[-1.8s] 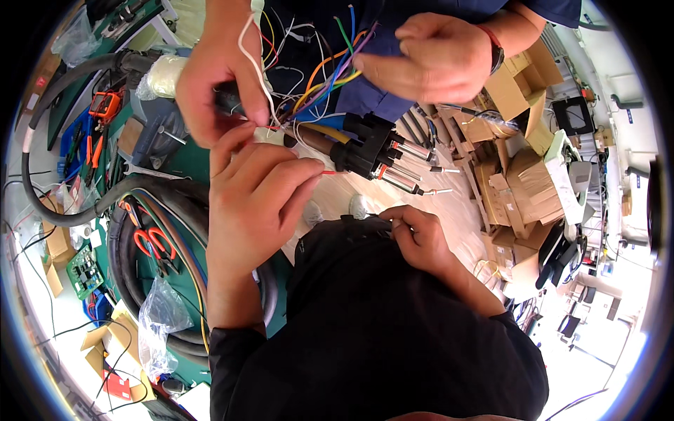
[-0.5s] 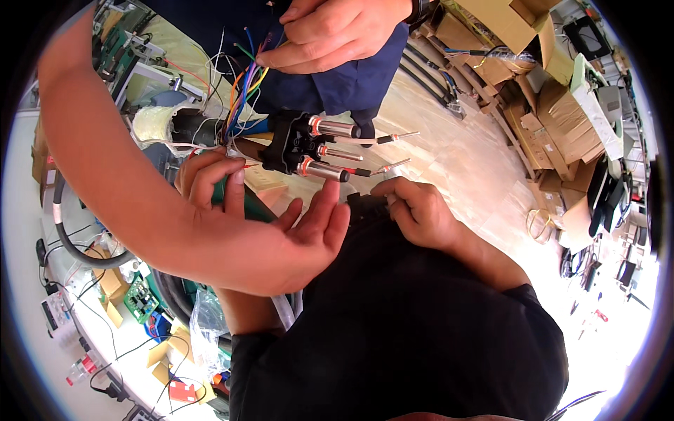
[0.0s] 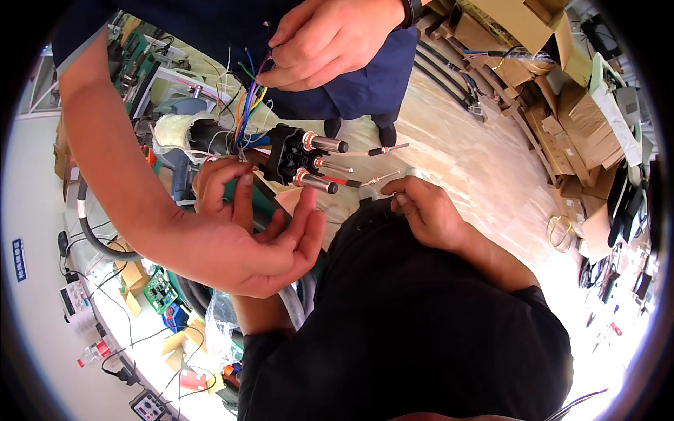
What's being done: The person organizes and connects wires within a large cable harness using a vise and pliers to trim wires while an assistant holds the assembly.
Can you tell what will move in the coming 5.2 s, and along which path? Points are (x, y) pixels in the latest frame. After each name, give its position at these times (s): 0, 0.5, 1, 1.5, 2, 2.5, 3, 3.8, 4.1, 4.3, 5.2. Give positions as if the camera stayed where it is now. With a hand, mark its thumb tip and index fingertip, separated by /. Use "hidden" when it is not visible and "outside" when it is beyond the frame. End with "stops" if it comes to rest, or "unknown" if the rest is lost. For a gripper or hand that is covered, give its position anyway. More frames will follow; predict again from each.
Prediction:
thin red wire: (256, 168) (256, 168) (262, 169) (261, 162) (264, 161) (266, 160) (269, 161) (280, 165) (264, 161) (263, 167) (272, 162)
left hand: (267, 179)/(280, 175) (260, 212)/(274, 197) (249, 172)/(248, 166) (251, 167)/(249, 159) (253, 161)/(252, 154) (255, 159)/(252, 153) (256, 165)/(247, 158) (276, 164)/(265, 157) (254, 164)/(243, 158) (255, 170)/(244, 160) (272, 168)/(263, 152)
right hand: (404, 201)/(389, 190) (400, 193)/(392, 183) (398, 197)/(389, 190) (402, 198)/(392, 192) (400, 200)/(388, 198) (399, 201)/(386, 196) (430, 190)/(416, 183) (433, 173)/(421, 154) (432, 158)/(424, 143) (431, 151)/(417, 141) (366, 153)/(364, 122)

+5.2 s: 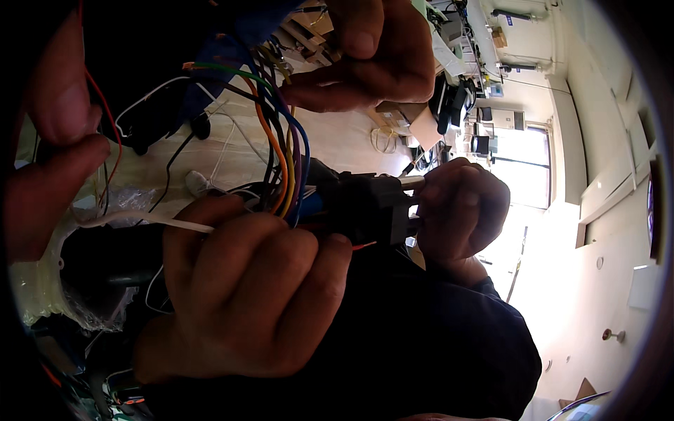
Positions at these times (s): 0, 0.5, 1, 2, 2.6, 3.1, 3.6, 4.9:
black connector with metal pins: (374, 210) (379, 208) (376, 209) (337, 207) (341, 215) (356, 215) (346, 205) (359, 204)
thin red wire: (358, 246) (365, 242) (366, 243) (334, 250) (323, 255) (403, 222) (401, 221) (405, 217)
left hand: (329, 252)/(328, 243) (340, 248)/(338, 239) (344, 251)/(339, 242) (316, 252)/(329, 242) (310, 253)/(339, 236) (366, 257)/(381, 249) (381, 228)/(401, 229) (391, 222)/(402, 227)
right hand: (470, 193)/(465, 167) (467, 193)/(458, 175) (463, 193)/(458, 178) (434, 202)/(445, 200) (387, 232)/(414, 220) (409, 215)/(435, 212) (441, 202)/(470, 196) (461, 179)/(486, 182)

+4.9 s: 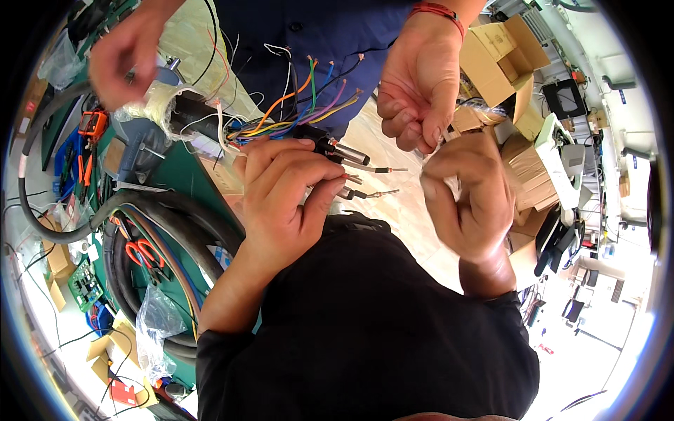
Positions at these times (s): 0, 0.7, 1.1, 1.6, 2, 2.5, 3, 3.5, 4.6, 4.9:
small black heat-shrink sleeve: hidden (374, 178) (371, 177) (365, 177) (353, 176) (351, 180) (353, 180) (349, 179) (344, 180) (343, 179)
right hand: (420, 171)/(431, 162) (380, 183)/(383, 169) (377, 184)/(382, 169) (374, 186)/(373, 172) (368, 180)/(364, 167) (362, 185)/(365, 172) (367, 183)/(368, 173) (363, 186)/(366, 172) stops

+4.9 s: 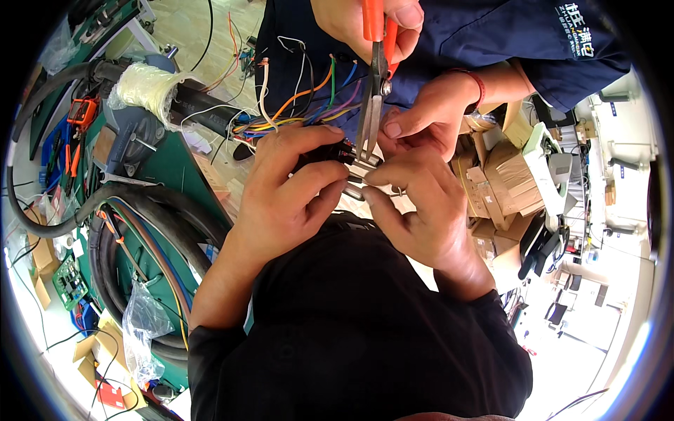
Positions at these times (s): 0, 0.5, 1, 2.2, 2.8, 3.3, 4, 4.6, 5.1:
black connector with metal pins: (329, 156) (341, 147) (340, 147) hidden (343, 149) stops
small metal contact pin: (400, 191) (402, 194) (439, 223) (433, 230) (432, 232) hidden hidden hidden hidden
left hand: (336, 183)/(338, 170) (346, 182)/(354, 171) (347, 181)/(350, 173) unknown
right hand: (370, 188)/(376, 173) (375, 182)/(380, 177) (420, 214)/(425, 208) (413, 221)/(417, 214) (412, 221)/(416, 214) (417, 221)/(416, 213) (409, 222)/(411, 216) stops

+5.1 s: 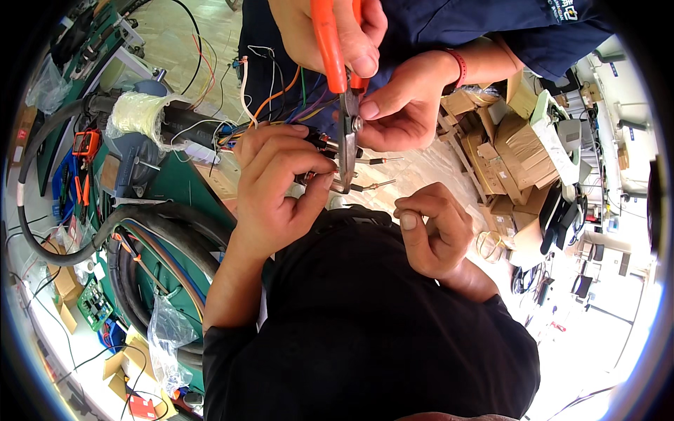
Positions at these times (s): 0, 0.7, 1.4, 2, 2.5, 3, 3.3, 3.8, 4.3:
thin red wire: (336, 173) (339, 174) (345, 173) stops
small metal contact pin: hidden hidden hidden (408, 169) (407, 169) hidden hidden hidden (439, 176)
right hand: (403, 210)/(403, 204) (374, 193)/(373, 173) (366, 183)/(367, 166) (404, 174)/(399, 160) (396, 173)/(403, 159) (367, 184)/(360, 167) (371, 184)/(377, 171) (384, 179)/(390, 161) (441, 180)/(429, 157)

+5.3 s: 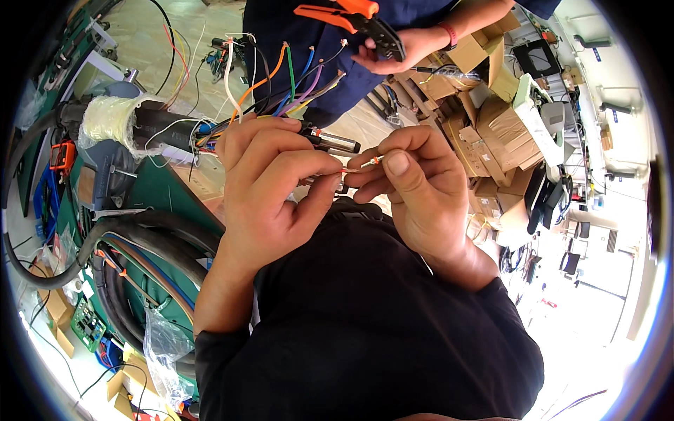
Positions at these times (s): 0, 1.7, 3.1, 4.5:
right hand: (397, 151)/(379, 147) (391, 163)/(381, 152) (380, 171)/(383, 155) (377, 169)/(374, 155)

